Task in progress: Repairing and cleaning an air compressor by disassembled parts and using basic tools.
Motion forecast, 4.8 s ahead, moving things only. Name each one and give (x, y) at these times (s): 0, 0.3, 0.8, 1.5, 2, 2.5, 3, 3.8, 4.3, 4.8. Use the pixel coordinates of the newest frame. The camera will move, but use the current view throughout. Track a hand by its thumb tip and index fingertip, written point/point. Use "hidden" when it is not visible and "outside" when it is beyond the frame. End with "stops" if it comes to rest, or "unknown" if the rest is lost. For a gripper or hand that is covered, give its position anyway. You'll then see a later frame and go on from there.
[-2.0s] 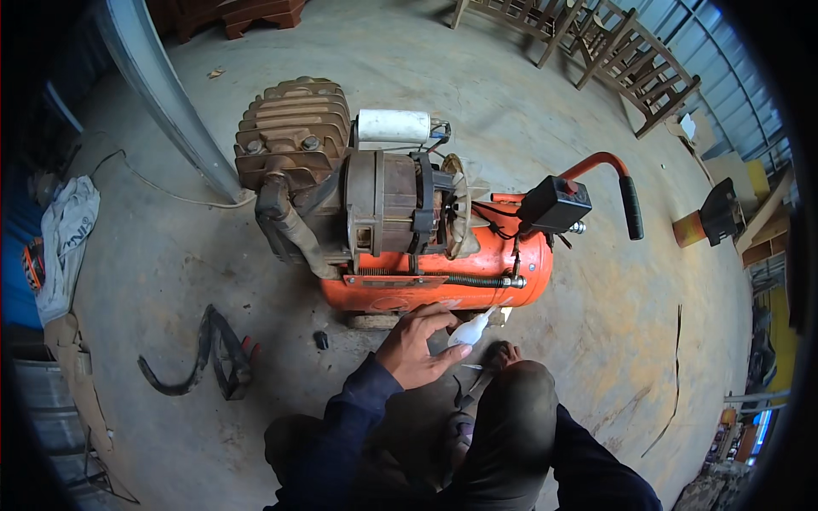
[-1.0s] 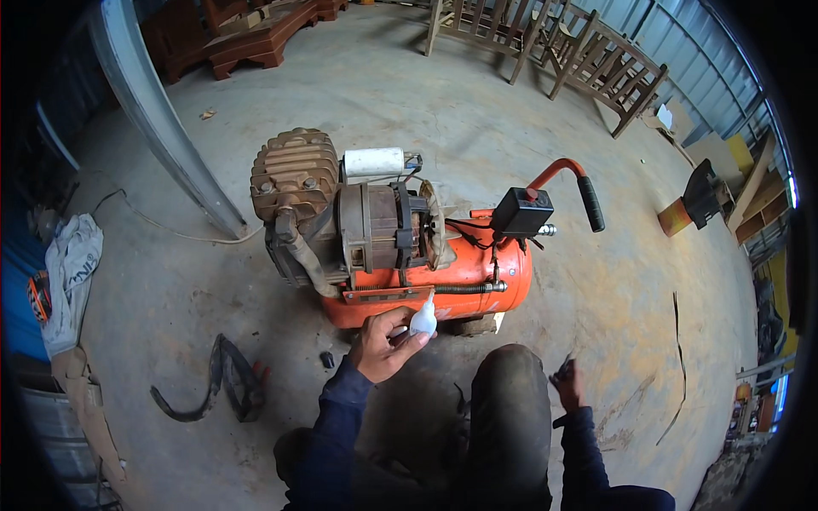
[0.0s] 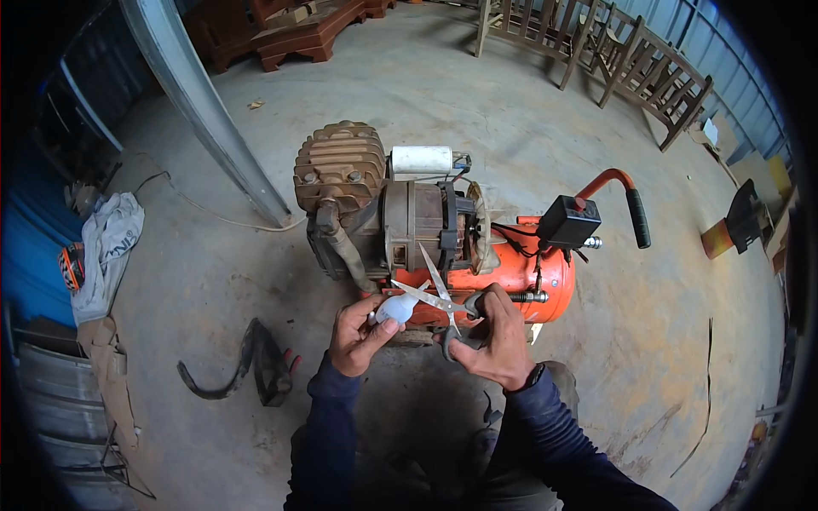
small white glue bottle: (396, 309) (397, 312) (399, 314) (399, 311) (393, 320) (391, 319) (394, 320) (392, 319) (407, 359) (410, 391)
scissors with gray handles: (447, 305) (441, 305) (443, 301) (443, 307) (442, 313) (442, 316) (442, 313) (435, 315) (462, 353) (446, 366)
small thin white stick: (371, 316) (369, 320) (371, 323) (368, 321) (366, 324) (365, 322) (367, 324) (362, 328) (374, 362) (383, 411)
left hand: (394, 318)/(403, 305) (395, 323)/(403, 314) (399, 326)/(404, 325) (401, 322)/(399, 309) (389, 331)/(398, 320) (388, 330)/(398, 315) (390, 332)/(399, 317) (390, 336)/(388, 335) (398, 378)/(399, 378) (406, 409)/(413, 418)
right hand: (452, 340)/(484, 317) (447, 340)/(475, 316) (446, 335)/(477, 319) (446, 340)/(480, 324) (449, 347)/(472, 319) (448, 348)/(473, 318) (447, 348)/(476, 318) (437, 352)/(461, 331) (469, 385)/(491, 365) (455, 400)/(481, 378)

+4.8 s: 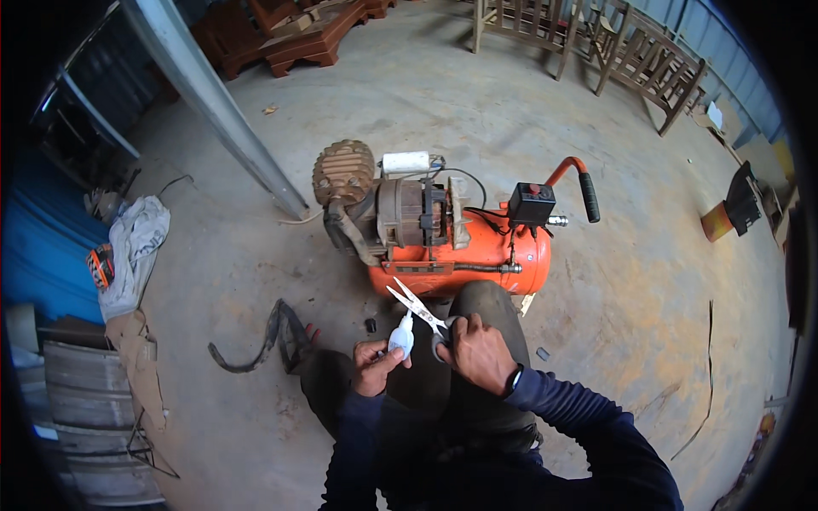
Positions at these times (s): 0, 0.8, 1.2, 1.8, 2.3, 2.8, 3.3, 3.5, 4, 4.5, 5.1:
small white glue bottle: (401, 337) (371, 361) (339, 380) (402, 377) (399, 384) (392, 382) (398, 365) (398, 370) (384, 385) (391, 332) (482, 301)
scissors with gray handles: (431, 319) (408, 344) (504, 313) (445, 365) (442, 374) (440, 371) (432, 342) (440, 341) (561, 290) (561, 358) (555, 371)
small thin white stick: (381, 353) (346, 380) (328, 393) hidden hidden hidden hidden hidden hidden (365, 354) (457, 332)
left hand: (397, 350)/(405, 360) (363, 372)/(375, 371) (341, 394)/(353, 385) (390, 394)/(412, 383) (382, 397)/(407, 382) (374, 395)/(402, 387) (385, 381)/(404, 384) (386, 381)/(404, 385) (369, 399)/(382, 397) (393, 353)/(389, 343) (487, 315)/(477, 303)
right hand: (438, 346)/(460, 330) (426, 351)/(445, 339) (510, 323)/(521, 325) (463, 386)/(493, 351) (461, 399)/(490, 360) (460, 393)/(482, 362) (443, 373)/(469, 354) (458, 368)/(478, 346) (546, 276)/(560, 301) (552, 362)/(561, 365) (523, 335)/(523, 328)

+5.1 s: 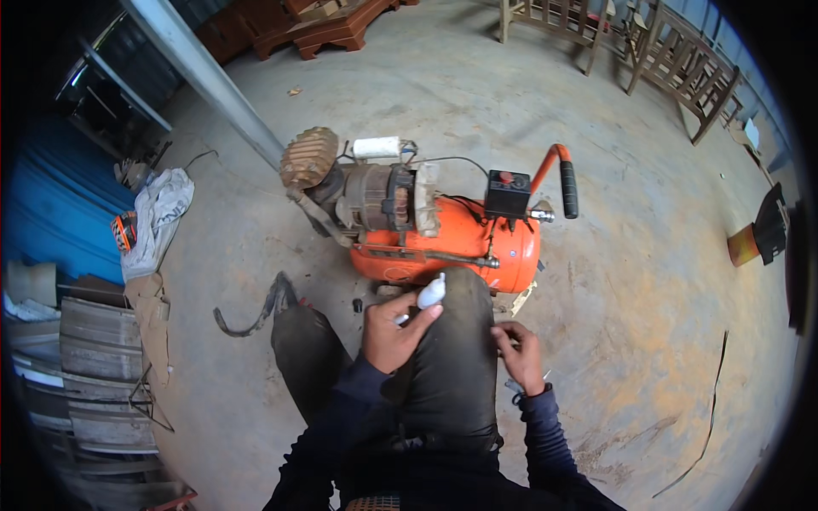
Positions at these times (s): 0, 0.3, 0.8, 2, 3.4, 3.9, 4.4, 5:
small white glue bottle: (432, 293) (465, 281) (437, 243) (423, 246) (457, 249) (427, 226) (421, 219) (420, 217)
small thin white stick: (401, 319) (435, 304) (366, 234) (397, 261) hidden hidden hidden hidden
left hand: (434, 307)/(428, 294) (464, 295)/(461, 275) (394, 227)/(393, 222) (406, 251)/(406, 250) (439, 226)/(436, 235) (432, 247)/(429, 238) (426, 248)/(423, 239) (411, 255)/(411, 244)
right hand: (496, 336)/(498, 329) (464, 298)/(469, 276) (432, 253)/(437, 246) (420, 253)/(422, 248) (453, 260)/(457, 255) (428, 232)/(437, 232) (419, 225)/(435, 231) (415, 220)/(430, 229)

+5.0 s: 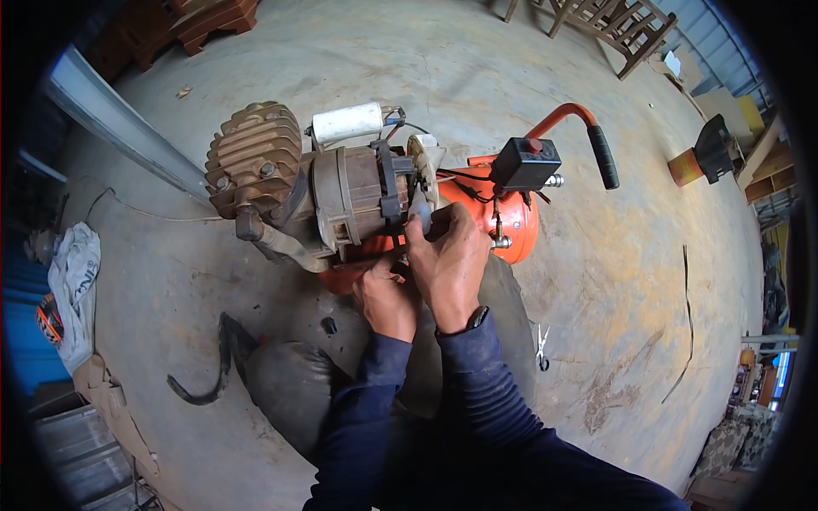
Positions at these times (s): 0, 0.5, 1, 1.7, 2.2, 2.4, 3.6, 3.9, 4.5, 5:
small white glue bottle: (421, 212) (419, 210) (417, 210) (421, 216) (418, 211) (423, 224) (480, 225) (480, 227) (467, 200) (494, 227)
left hand: (409, 263)/(405, 248) (410, 260)/(404, 257) (411, 261)/(404, 259) (417, 260)/(407, 259) (413, 260)/(405, 262) (415, 261)/(406, 258) (438, 233)/(432, 229) (437, 235)/(431, 232) (443, 228)/(431, 223) (444, 219)/(434, 226)
right hand: (417, 218)/(437, 225) (414, 216)/(434, 224) (415, 216)/(434, 224) (421, 222)/(437, 228) (417, 218)/(436, 222) (424, 232)/(442, 239) (484, 240)/(487, 229) (483, 243)/(486, 231) (476, 215)/(478, 205) (500, 240)/(499, 229)

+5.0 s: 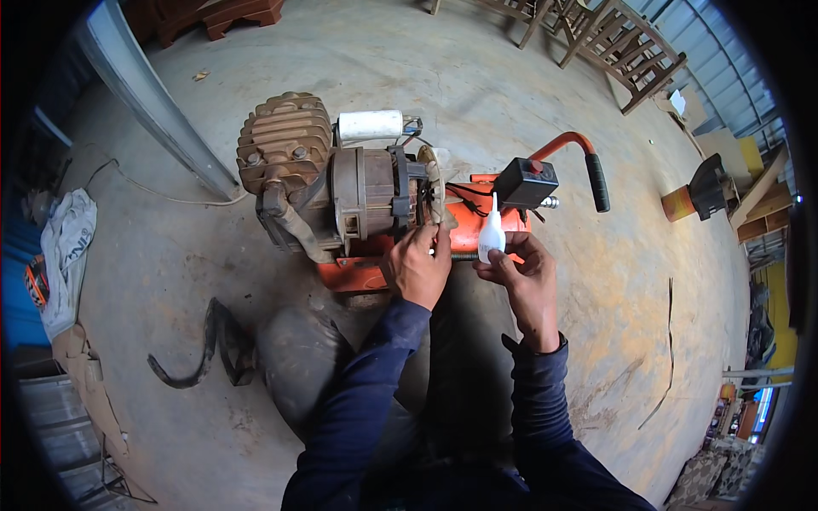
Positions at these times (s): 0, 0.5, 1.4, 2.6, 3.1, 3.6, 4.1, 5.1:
small white glue bottle: (492, 236) (490, 243) (452, 239) (427, 226) (427, 216) (424, 212) (425, 210) (461, 259)
left hand: (446, 225)/(436, 232) (442, 233)/(433, 240) (441, 241)/(436, 233) (397, 257)/(388, 254) (395, 258)/(385, 254) (399, 259)/(389, 253) (404, 261)/(396, 251) (403, 258)/(389, 249)
right hand: (497, 249)/(497, 239) (493, 258)/(492, 249) (455, 253)/(459, 247) (426, 236)/(442, 241) (421, 224)/(441, 231) (418, 220)/(438, 230) (418, 219)/(438, 229) (469, 272)/(470, 272)

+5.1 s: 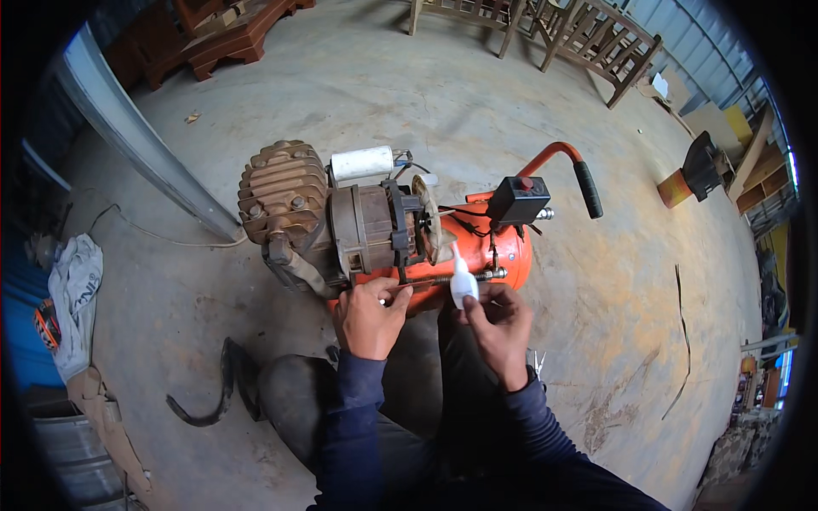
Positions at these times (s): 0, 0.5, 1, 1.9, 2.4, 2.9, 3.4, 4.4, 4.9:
small white glue bottle: (463, 282) (494, 275) (460, 236) (460, 229) (457, 222) (451, 217) (455, 218) (518, 261) (537, 325)
small thin white stick: (382, 301) (392, 304) (389, 262) (412, 226) (413, 226) (412, 227) (411, 228) (190, 263) hidden
left hand: (407, 287)/(393, 280) (423, 286)/(406, 276) (418, 238)/(404, 210) (429, 229)/(428, 208) (431, 228)/(429, 208) unknown
right hand: (471, 294)/(473, 294) (492, 286)/(493, 273) (466, 244)/(465, 235) (465, 240)/(468, 227) (460, 237)/(466, 220) (456, 234)/(459, 216) (458, 234)/(464, 218) (515, 268)/(515, 251) (529, 318)/(539, 320)

